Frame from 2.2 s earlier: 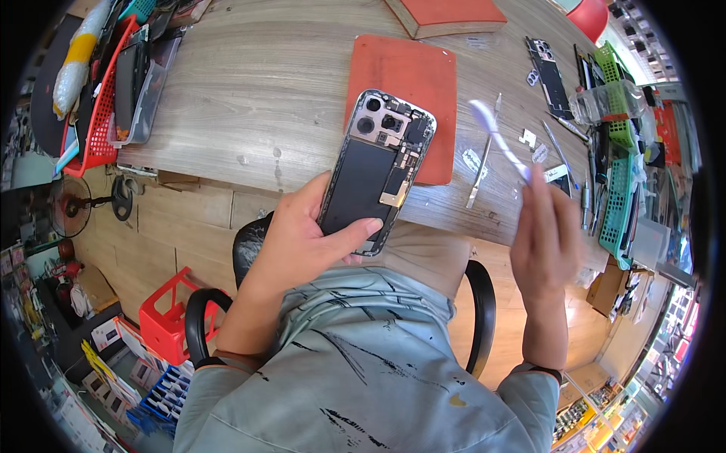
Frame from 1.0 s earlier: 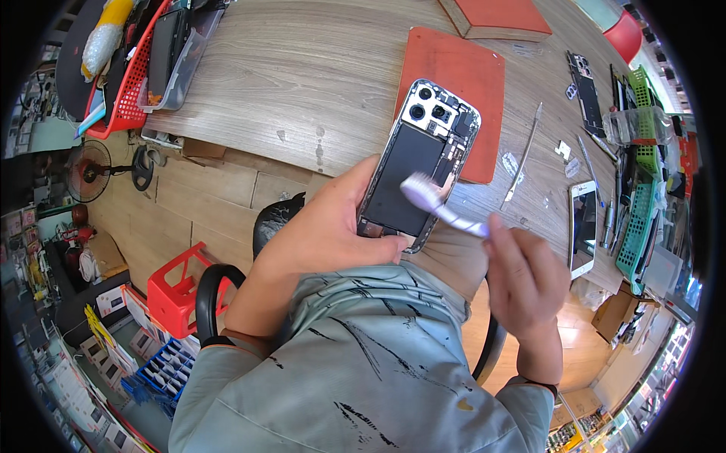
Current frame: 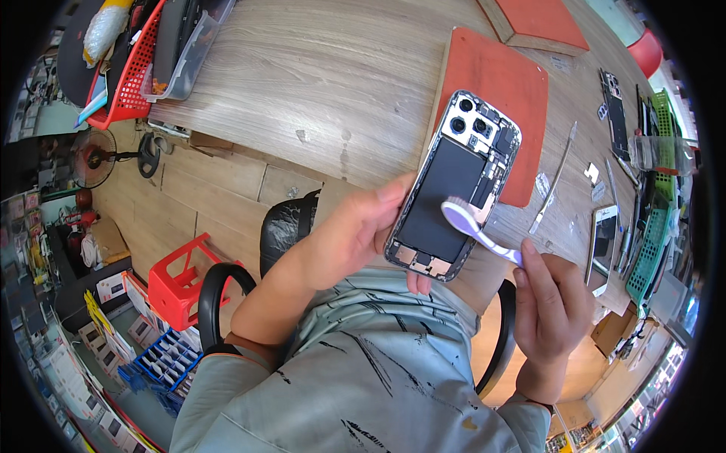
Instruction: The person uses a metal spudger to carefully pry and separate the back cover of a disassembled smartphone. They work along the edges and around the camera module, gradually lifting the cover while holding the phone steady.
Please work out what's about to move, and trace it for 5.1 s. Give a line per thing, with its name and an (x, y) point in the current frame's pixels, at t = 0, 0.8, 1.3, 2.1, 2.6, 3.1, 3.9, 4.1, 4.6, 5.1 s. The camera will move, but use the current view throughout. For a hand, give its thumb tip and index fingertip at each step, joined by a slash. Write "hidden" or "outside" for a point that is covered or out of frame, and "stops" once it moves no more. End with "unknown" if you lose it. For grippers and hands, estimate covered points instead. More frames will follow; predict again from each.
opened smartphone with exposed battery and cameras: (454, 186) (451, 203) (442, 230) (440, 235) stops
white toothbrush with pink bristles: (497, 248) (584, 212) (586, 154) (579, 151) stops
left hand: (392, 184)/(454, 190) (425, 222)/(447, 211) (428, 257)/(443, 240) (427, 263)/(443, 238) (427, 264)/(435, 246) (430, 264)/(438, 253) (421, 261)/(435, 242) stops
right hand: (514, 271)/(523, 238) (583, 243)/(596, 217) (590, 185)/(602, 168) (512, 192)/(516, 181) (508, 201)/(510, 183) (506, 199)/(513, 191) (565, 168)/(558, 152) (544, 187)/(539, 173) (521, 204)/(525, 195) (510, 211)/(521, 212)

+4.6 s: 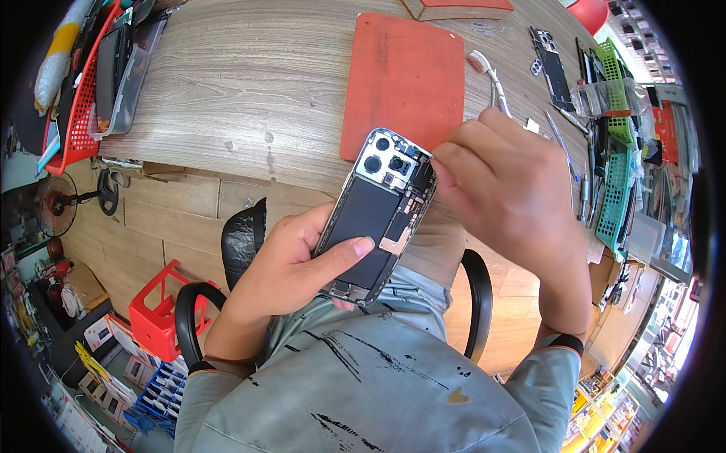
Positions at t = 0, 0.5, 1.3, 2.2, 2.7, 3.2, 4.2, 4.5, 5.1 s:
opened smartphone with exposed battery and cameras: (375, 216) (373, 217) (370, 203) (358, 130) (353, 147) (357, 136) (360, 139) stops
thin metal spudger: (489, 143) (489, 143) (489, 143) (526, 150) (593, 184) (521, 140) (509, 171) (499, 172) (478, 180)
left hand: (363, 243)/(378, 225) (361, 241)/(375, 225) (356, 227)/(374, 208) (356, 140)/(357, 143) (340, 160)/(323, 121) (362, 212)/(323, 94) (349, 229)/(325, 109) (347, 222)/(346, 145) (336, 218)/(349, 158)
right hand: (454, 171)/(453, 160) (441, 180)/(451, 178) (541, 141)/(543, 128) (512, 147)/(512, 134) (589, 225)/(590, 197) (571, 177)/(546, 145) (462, 183)/(484, 162) (444, 178)/(472, 156) (429, 174)/(454, 142)

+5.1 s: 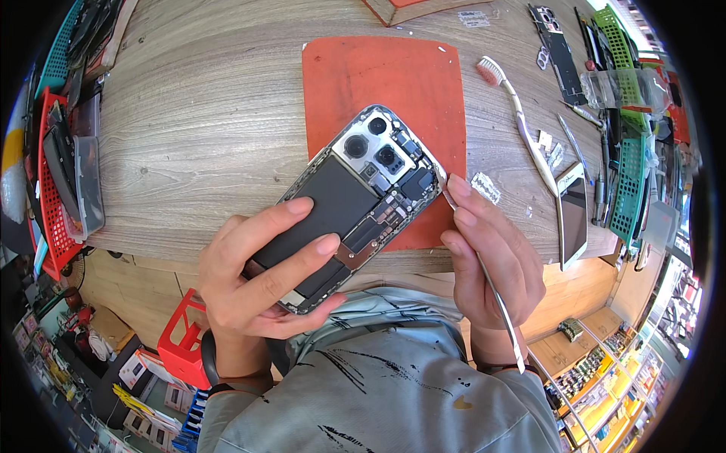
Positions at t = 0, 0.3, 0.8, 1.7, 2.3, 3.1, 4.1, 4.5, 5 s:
thin metal spudger: (484, 270) (480, 270) (461, 271) (486, 262) (489, 262) (479, 270) (487, 257) (486, 257) (541, 199)
left hand: (333, 286)/(333, 242) (330, 284)/(333, 242) (323, 283)/(335, 241) (321, 279)/(334, 238) stops
right hand: (428, 231)/(455, 203) (428, 228)/(453, 204) (425, 218)/(444, 200) (441, 214)/(452, 188) (459, 226)/(450, 193) (458, 235)/(450, 195) (441, 206)/(450, 185) (436, 202)/(443, 180) (482, 174)/(478, 140)

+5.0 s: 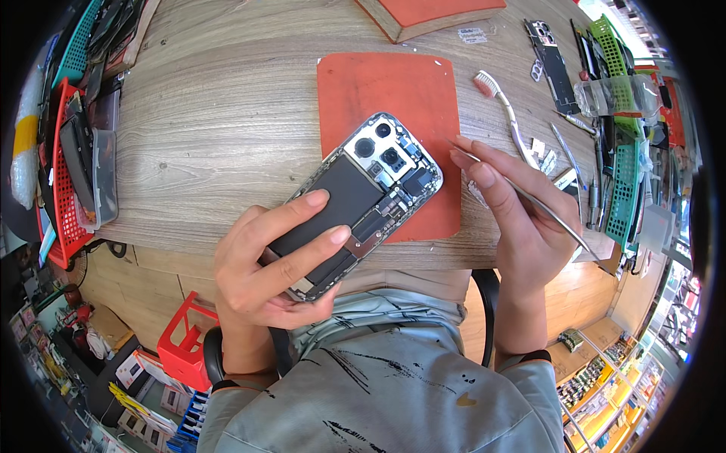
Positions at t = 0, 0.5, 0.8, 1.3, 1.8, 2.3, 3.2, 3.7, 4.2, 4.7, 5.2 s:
opened smartphone with exposed battery and cameras: (349, 206) (350, 207) (351, 206) (350, 207) (352, 208) (361, 214) (361, 207) stops
thin metal spudger: (531, 198) (480, 210) (468, 211) (447, 223) (520, 185) (559, 229) (492, 264) (486, 265) (485, 265) (492, 260) (496, 259)
left hand: (324, 276)/(342, 231) (323, 277)/(341, 228) (323, 278)/(338, 231) (324, 277)/(342, 229) (322, 277)/(341, 230) (328, 283)/(354, 232) (344, 274)/(349, 207) (337, 272)/(350, 206) (332, 274)/(347, 208) (325, 276)/(345, 209) (324, 277)/(348, 210)
right hand: (477, 177)/(473, 147) (449, 177)/(450, 146) (438, 173)/(444, 152) (445, 172)/(441, 155) (513, 129)/(515, 113) (529, 215)/(525, 182) (455, 231)/(470, 207) (454, 226)/(467, 206) (452, 223)/(464, 202) (452, 222)/(464, 197) (452, 217)/(464, 191)

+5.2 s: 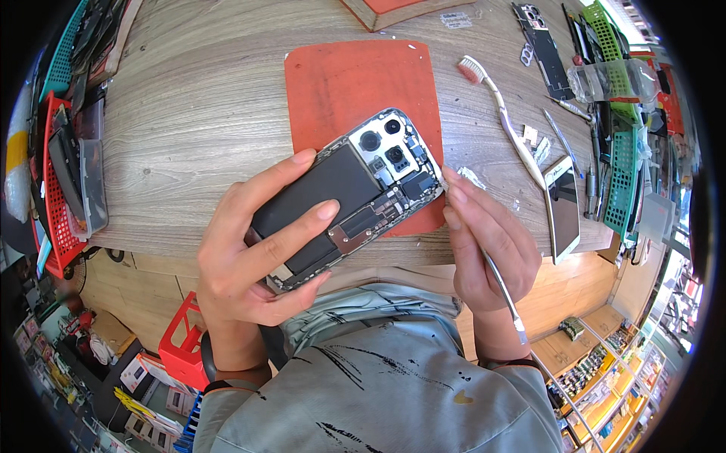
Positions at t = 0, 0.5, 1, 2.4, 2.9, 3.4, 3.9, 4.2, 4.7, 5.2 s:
thin metal spudger: (485, 254) (485, 253) (485, 253) (487, 254) (497, 236) (531, 209) (553, 184) (499, 220) (474, 223) (529, 210)
right hand: (438, 210)/(448, 183) (437, 207)/(446, 182) (434, 205)/(442, 178) (436, 201)/(438, 174) (440, 195)/(439, 163) (462, 180)/(451, 149) (490, 146)/(484, 121) (443, 178)/(454, 150) (441, 165)/(447, 151) (491, 130)/(505, 130)

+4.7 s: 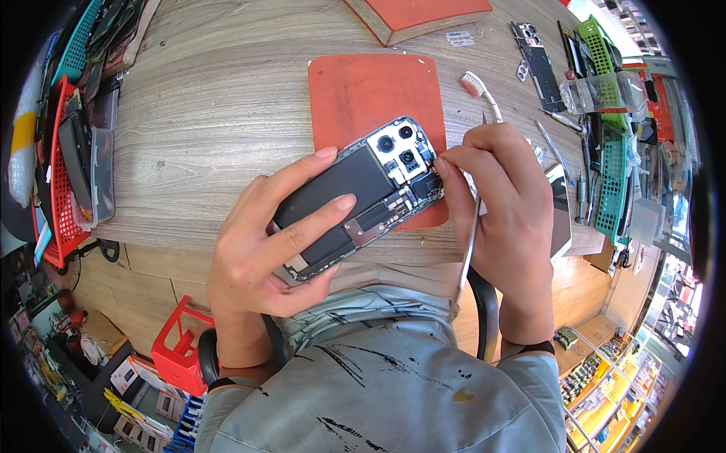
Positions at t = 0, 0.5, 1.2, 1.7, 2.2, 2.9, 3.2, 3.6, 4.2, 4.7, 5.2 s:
thin metal spudger: (474, 221) (524, 209) (566, 222) (486, 245) (478, 247) (474, 246) (480, 246) (481, 246) (471, 248) (468, 248) (488, 240)
right hand: (445, 169)/(451, 156) (490, 138)/(502, 138) (533, 178)/(523, 148) (447, 223)/(459, 189) (432, 216)/(444, 183) (429, 209)/(441, 179) (432, 207)/(443, 175) (436, 203)/(445, 173) (430, 198)/(443, 170) (429, 194)/(441, 168) (435, 195)/(445, 166)

